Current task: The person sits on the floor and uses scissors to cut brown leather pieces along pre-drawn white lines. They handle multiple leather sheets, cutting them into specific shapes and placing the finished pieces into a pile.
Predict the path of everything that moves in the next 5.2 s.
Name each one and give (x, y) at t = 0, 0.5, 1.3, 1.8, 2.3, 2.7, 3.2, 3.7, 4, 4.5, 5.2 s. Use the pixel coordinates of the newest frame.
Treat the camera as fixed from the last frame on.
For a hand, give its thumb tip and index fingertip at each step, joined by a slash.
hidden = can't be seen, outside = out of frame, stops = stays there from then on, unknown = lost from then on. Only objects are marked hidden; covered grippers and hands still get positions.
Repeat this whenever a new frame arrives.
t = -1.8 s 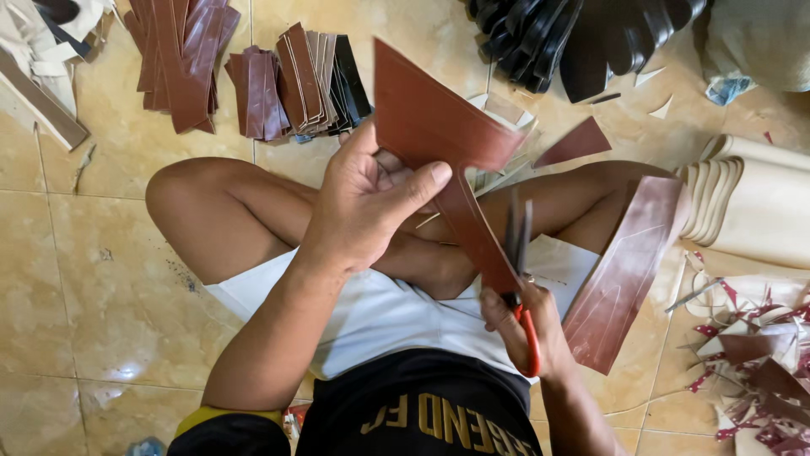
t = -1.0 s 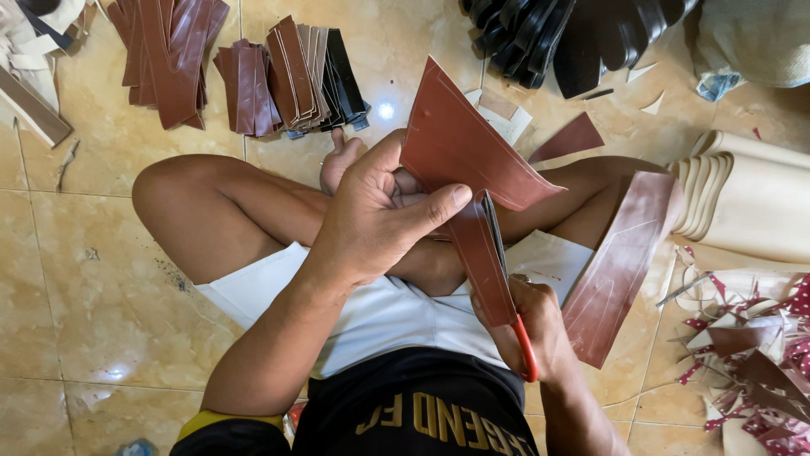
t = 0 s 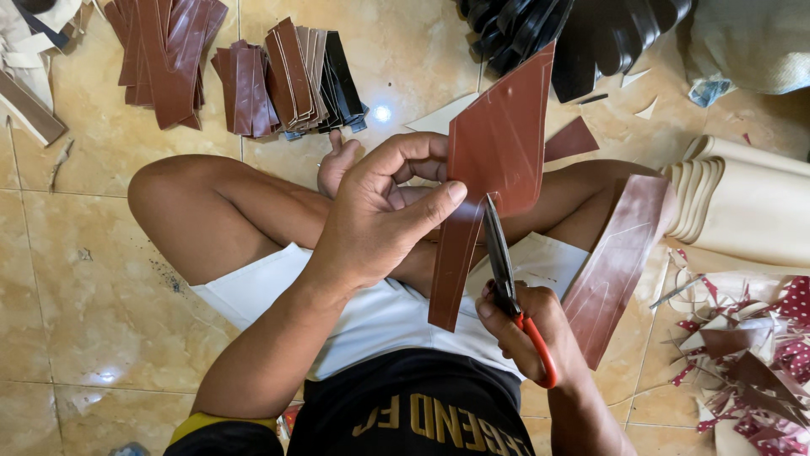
red-handled scissors: (509, 294) (510, 297) (509, 289) (693, 320) (686, 369) (673, 282) (535, 315) (513, 280) (512, 280) (525, 294) (508, 288)
forked brown leather piece: (491, 165) (487, 166) (79, 27) (198, 47) stops
long marked brown leather piece: (618, 269) (618, 269) (618, 269) (618, 269) (621, 306) (496, 283) (439, 150) (469, 162) (453, 159) (455, 129) (468, 136)
left hand: (457, 190)/(458, 149) (455, 192)/(455, 154) (107, 11)/(118, 1) (533, 275)/(529, 241) (594, 312)/(600, 276) (507, 287)/(529, 265) (489, 191)/(484, 161) (506, 208)/(501, 184) (509, 215)/(506, 186) (495, 224)/(498, 188) (504, 229)/(506, 190)
right hand: (484, 304)/(489, 318) (486, 308)/(494, 326) (486, 292)/(491, 302) (658, 312)/(671, 323) (644, 362)/(647, 334) (607, 291)/(607, 293) (511, 315)/(498, 308) (485, 287)/(494, 268) (489, 282)/(492, 298) (500, 298)/(494, 304) (484, 290)/(484, 311)

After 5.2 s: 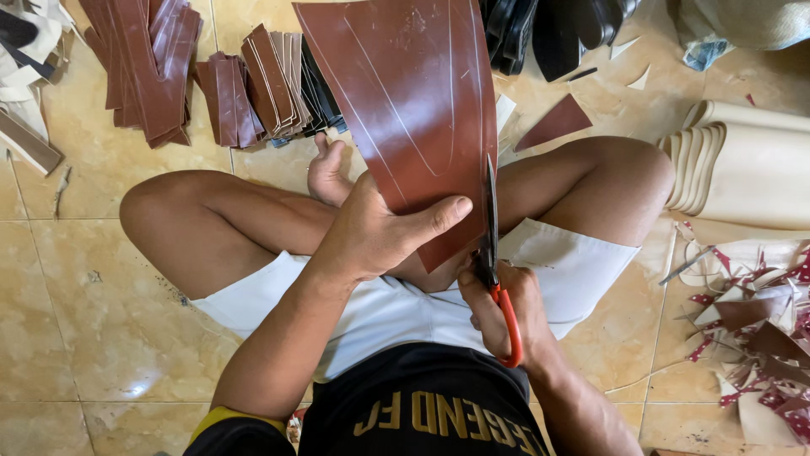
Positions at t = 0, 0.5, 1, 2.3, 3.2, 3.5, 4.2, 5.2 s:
red-handled scissors: (491, 269) (501, 246) (488, 255) (504, 285) (473, 257) (468, 265) (466, 261) (486, 283)
long marked brown leather piece: (418, 120) (431, 136) (427, 146) (466, 101) (463, 83) (441, 90) (438, 111) (441, 220)
left hand: (465, 210)/(467, 170) (462, 207)/(465, 183) (450, 189)/(447, 154) (440, 176)/(401, 99) (443, 212)/(448, 105) (432, 171)/(416, 77) (408, 147)/(344, 32) (381, 254)/(412, 207)
right hand: (467, 273)/(471, 293) (469, 264)/(471, 252) (474, 263)/(475, 281) (470, 283)/(466, 269) (453, 270)/(463, 286) (447, 275)/(457, 284) (444, 271)/(452, 278) (487, 316)/(473, 314)

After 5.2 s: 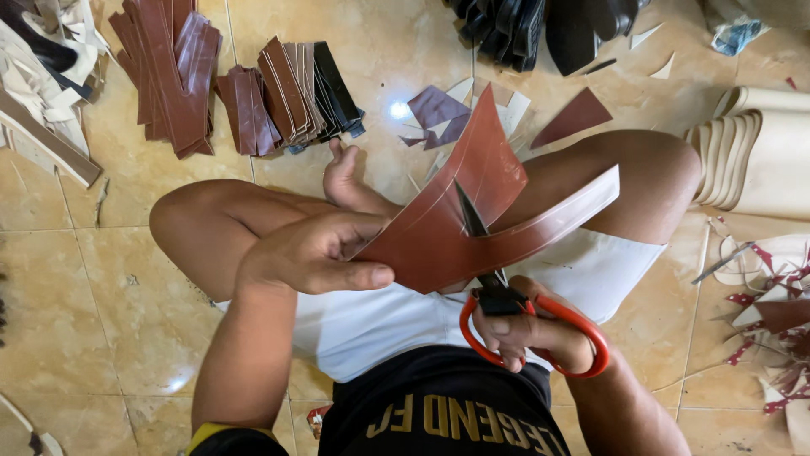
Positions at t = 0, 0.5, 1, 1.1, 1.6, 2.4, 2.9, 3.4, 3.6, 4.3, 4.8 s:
red-handled scissors: (496, 289) (491, 297) (511, 312) (517, 310) (513, 313) (506, 243) (511, 230) (592, 226) (659, 183) (512, 263) (488, 270)
long marked brown leather piece: (445, 228) (502, 191) (481, 191) (475, 183) (470, 189) (475, 224) (496, 254) (501, 212) (532, 205) (378, 144) (383, 89)
left hand: (386, 262)/(418, 215) (438, 254)/(465, 165) (439, 269)/(437, 165) (445, 266)/(436, 166) (455, 267)/(430, 176) (475, 244)/(454, 157) (488, 241)/(472, 162) (412, 185)/(354, 124) (409, 219)/(378, 173) (435, 195)/(397, 149) (449, 197)/(396, 121)
right hand: (497, 323)/(484, 320) (503, 341)/(503, 348) (520, 355)/(496, 350) (514, 349)/(493, 340) (477, 330)/(479, 345) (499, 264)/(488, 268) (482, 267)/(479, 249) (620, 268)/(525, 218) (667, 204)/(602, 183) (494, 267)/(493, 275) (461, 281)/(473, 266)

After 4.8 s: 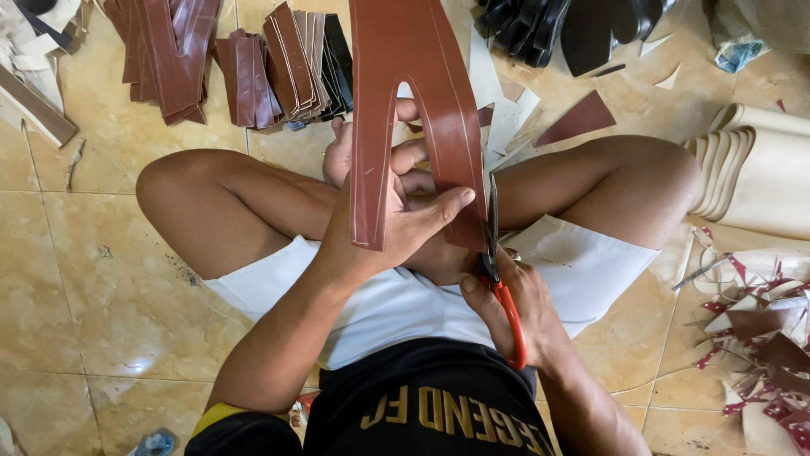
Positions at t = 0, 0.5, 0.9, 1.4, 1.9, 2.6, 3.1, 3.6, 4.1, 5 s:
red-handled scissors: (491, 269) (497, 273) (499, 275) (509, 257) (494, 281) (504, 261) (518, 236) (515, 240) (525, 234) (492, 273)
long marked brown leather piece: (411, 70) (416, 66) (430, 75) (455, 100) (448, 140) (463, 182) (487, 206) (488, 216) (494, 233) (475, 135)
left hand: (467, 191)/(420, 105) (472, 193)/(425, 102) (478, 207)/(436, 106) (484, 243)/(464, 158) (460, 193)/(431, 103) (483, 230)/(466, 156) (488, 234)/(485, 171) (470, 234)/(483, 180) (465, 250)/(478, 195) (457, 191)/(446, 127)
right hand: (464, 278)/(474, 264) (472, 285)/(479, 283) (476, 277)/(486, 289) (479, 276)/(477, 272) (477, 299)/(485, 314) (477, 300)/(492, 298) (477, 272)/(481, 248) (476, 262)/(476, 261) (479, 252)/(474, 251) (468, 281)/(471, 288)

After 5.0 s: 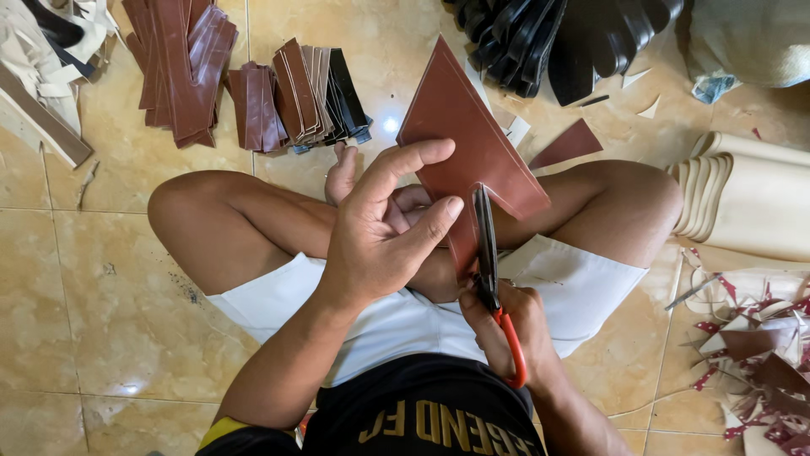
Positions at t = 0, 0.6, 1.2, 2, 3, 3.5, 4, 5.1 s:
red-handled scissors: (490, 289) (493, 295) (505, 299) (524, 279) (603, 279) (599, 278) (606, 294) (562, 360)
long marked brown leather piece: (471, 158) (468, 150) (467, 177) (189, 71) (154, 66) stops
large marked brown leather sheet: hidden hidden hidden hidden hidden hidden outside (579, 241)
left hand: (455, 209)/(444, 151) (457, 214)/(449, 154) (442, 217)/(455, 159) (199, 101)/(174, 100) unknown
right hand: (467, 297)/(469, 304) (471, 296)/(480, 314) (488, 308)/(508, 321) (503, 283)/(515, 287) (584, 271)/(568, 287) (577, 266)/(565, 276) (588, 285)/(568, 295) (549, 364)/(546, 367)

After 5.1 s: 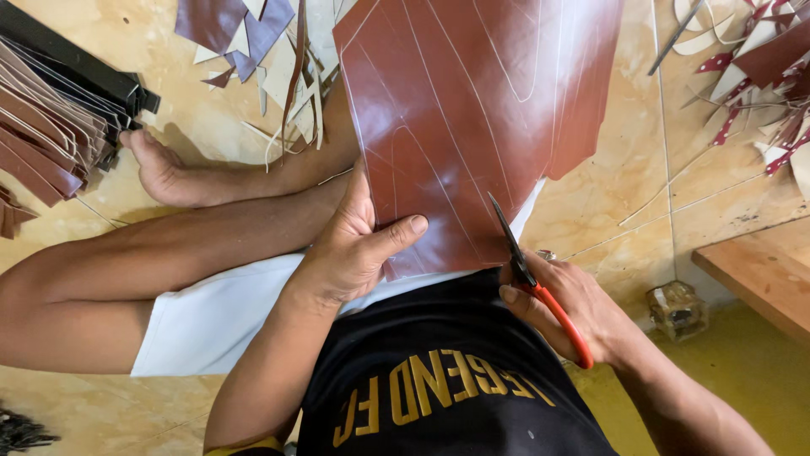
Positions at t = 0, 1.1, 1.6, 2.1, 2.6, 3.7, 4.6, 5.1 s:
red-handled scissors: (524, 274) (515, 268) (501, 244) (495, 252) (480, 217) (497, 223) (406, 236) (406, 213)
large marked brown leather sheet: (475, 120) (486, 124) (493, 128) (501, 124) (513, 111) (412, 148) stops
marked brown leather strip: hidden hidden hidden hidden hidden (29, 160) (204, 149) (183, 152)
left hand: (424, 225)/(399, 129) (434, 264)/(413, 173) (428, 229)/(405, 146) (409, 204)/(317, 127) (421, 217)/(400, 158) (121, 218)/(39, 158) (280, 189)/(255, 155) (275, 187)/(247, 149)
right hand: (504, 293)/(513, 284) (522, 291)/(525, 284) (490, 278)/(481, 250) (480, 281)/(476, 277) (462, 236)/(463, 232) (466, 235)/(470, 245) (376, 257)/(383, 218) (370, 219)/(404, 240)

